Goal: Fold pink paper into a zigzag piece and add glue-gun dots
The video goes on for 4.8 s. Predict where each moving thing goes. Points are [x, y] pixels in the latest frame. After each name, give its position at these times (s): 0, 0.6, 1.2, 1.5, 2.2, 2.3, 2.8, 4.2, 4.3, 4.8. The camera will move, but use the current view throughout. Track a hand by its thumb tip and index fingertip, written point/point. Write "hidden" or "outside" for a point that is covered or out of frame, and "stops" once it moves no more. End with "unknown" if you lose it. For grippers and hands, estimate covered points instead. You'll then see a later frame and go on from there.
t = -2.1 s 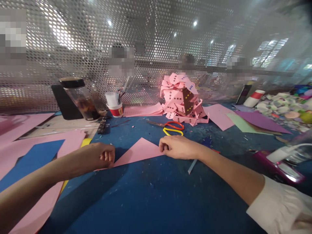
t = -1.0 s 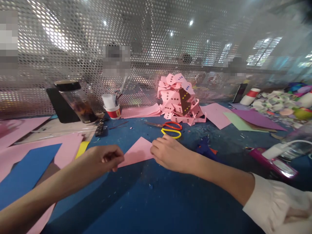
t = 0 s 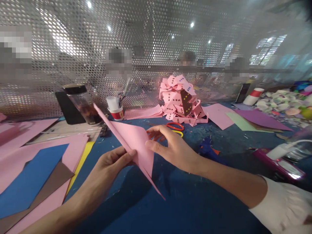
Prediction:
pink folded paper triangle: [136, 144] [150, 175] [151, 151] [155, 156] [149, 173] [148, 172] [145, 173] [147, 184] stops
blue hot glue gun: [208, 149] [208, 149] [208, 149] [208, 149] [209, 141] [206, 135] [197, 130] [160, 177] stops
left hand: [136, 152]/[141, 153] [144, 165]/[135, 180] [142, 157]/[137, 167] [141, 166]/[139, 166] [129, 178]/[130, 172] [128, 177]/[128, 170] [124, 177]/[126, 169] [126, 179]/[131, 174] [127, 179]/[131, 174] [126, 180]/[130, 177]
right hand: [148, 145]/[148, 132] [149, 140]/[156, 148] [170, 119]/[169, 120] [207, 140]/[210, 135] [213, 149]/[214, 133] [214, 145]/[211, 133] [195, 144]/[189, 144] [163, 190]/[163, 192] [163, 189]/[163, 192] [162, 190]/[165, 191]

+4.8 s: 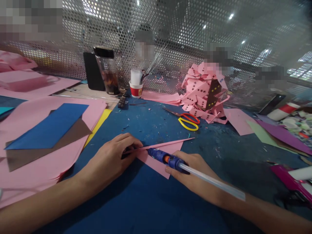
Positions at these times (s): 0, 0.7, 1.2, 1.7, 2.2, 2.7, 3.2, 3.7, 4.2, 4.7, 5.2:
pink folded paper triangle: [158, 162] [159, 163] [159, 161] [160, 159] [161, 159] stops
blue hot glue gun: [169, 159] [170, 159] [172, 158] [178, 156] [183, 155] [187, 155] [190, 154] [194, 153] [197, 152] [219, 136] [236, 133]
right hand: [172, 171]/[174, 172] [172, 170]/[176, 170] [173, 168]/[180, 171] [177, 167]/[184, 169] [181, 166]/[189, 168] [184, 165]/[192, 166] [187, 163]/[196, 165] [190, 162]/[200, 165] [192, 162]/[201, 164] [196, 152]/[194, 150] [222, 139]/[227, 132]

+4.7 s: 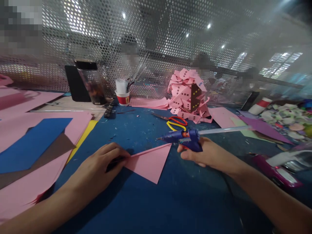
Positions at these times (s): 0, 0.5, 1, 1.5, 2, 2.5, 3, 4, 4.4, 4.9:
pink folded paper triangle: [150, 163] [150, 163] [151, 164] [150, 162] [151, 164] [152, 164] [142, 136] [138, 134] [142, 154] [143, 152]
blue hot glue gun: [185, 138] [207, 131] [210, 139] [215, 144] stops
left hand: [126, 160]/[129, 158] [125, 161]/[130, 158] [127, 164]/[130, 159] [125, 161]/[129, 160] [124, 160]/[129, 158] [129, 161]/[129, 162] [131, 154]/[126, 154] [147, 179]/[142, 183] [132, 183]/[140, 177] [131, 178]/[140, 165]
right hand: [180, 154]/[180, 152] [205, 138]/[210, 131] [214, 145]/[216, 140] [204, 145]/[199, 139] [165, 147]/[164, 147] [167, 143]/[167, 144] [167, 141]/[169, 129] [158, 162]/[156, 160] [168, 159]/[165, 160] [171, 154]/[168, 156]

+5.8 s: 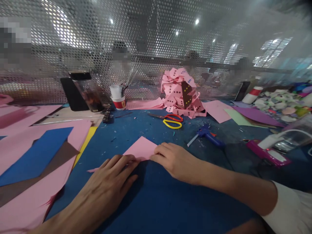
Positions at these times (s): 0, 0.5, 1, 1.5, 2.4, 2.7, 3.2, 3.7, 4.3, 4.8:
left hand: [135, 175]/[140, 163] [138, 173]/[144, 159] [137, 175]/[141, 163] [135, 176]/[140, 165] [128, 176]/[129, 170] [123, 174]/[124, 173] [119, 174]/[119, 174] [130, 177]/[132, 167] [137, 179]/[143, 162] [135, 178]/[142, 161]
right hand: [161, 161]/[152, 159] [159, 162]/[150, 160] [160, 163]/[150, 159] [164, 162]/[157, 161] [171, 157]/[170, 161] [171, 158]/[170, 161] [175, 156]/[173, 160] [164, 162]/[158, 160] [160, 165]/[149, 160] [160, 164]/[149, 160]

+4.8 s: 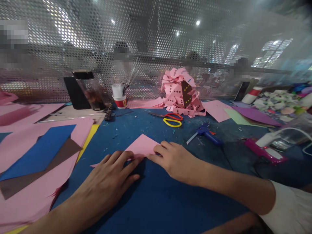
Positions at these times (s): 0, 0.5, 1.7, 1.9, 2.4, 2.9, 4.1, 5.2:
left hand: [136, 174]/[143, 158] [135, 173]/[140, 159] [130, 170]/[129, 166] [130, 169]/[129, 165] [130, 168]/[128, 164] [124, 164]/[122, 168] [118, 157]/[118, 158] [117, 154]/[114, 156]
right hand: [160, 160]/[149, 156] [163, 158]/[156, 157] [168, 151]/[169, 153] [167, 150]/[168, 152] [165, 149]/[167, 150] [165, 149]/[167, 151] [174, 145]/[168, 147] [169, 146]/[165, 146]

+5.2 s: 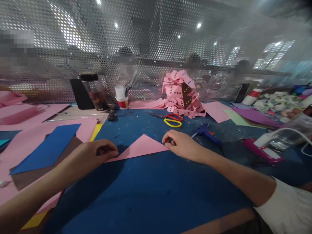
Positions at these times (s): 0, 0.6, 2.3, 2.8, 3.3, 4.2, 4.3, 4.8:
pink folded paper triangle: [144, 147] [145, 145] [145, 146] [144, 147] [145, 147] [144, 119] [141, 124] [144, 130]
left hand: [119, 152]/[116, 153] [137, 164]/[147, 152] unknown
right hand: [169, 144]/[165, 145] [154, 150]/[159, 148] [170, 147]/[161, 146] [167, 146]/[165, 144] [162, 150]/[165, 148] [161, 137]/[163, 131] [160, 140]/[162, 134] [163, 141]/[161, 134]

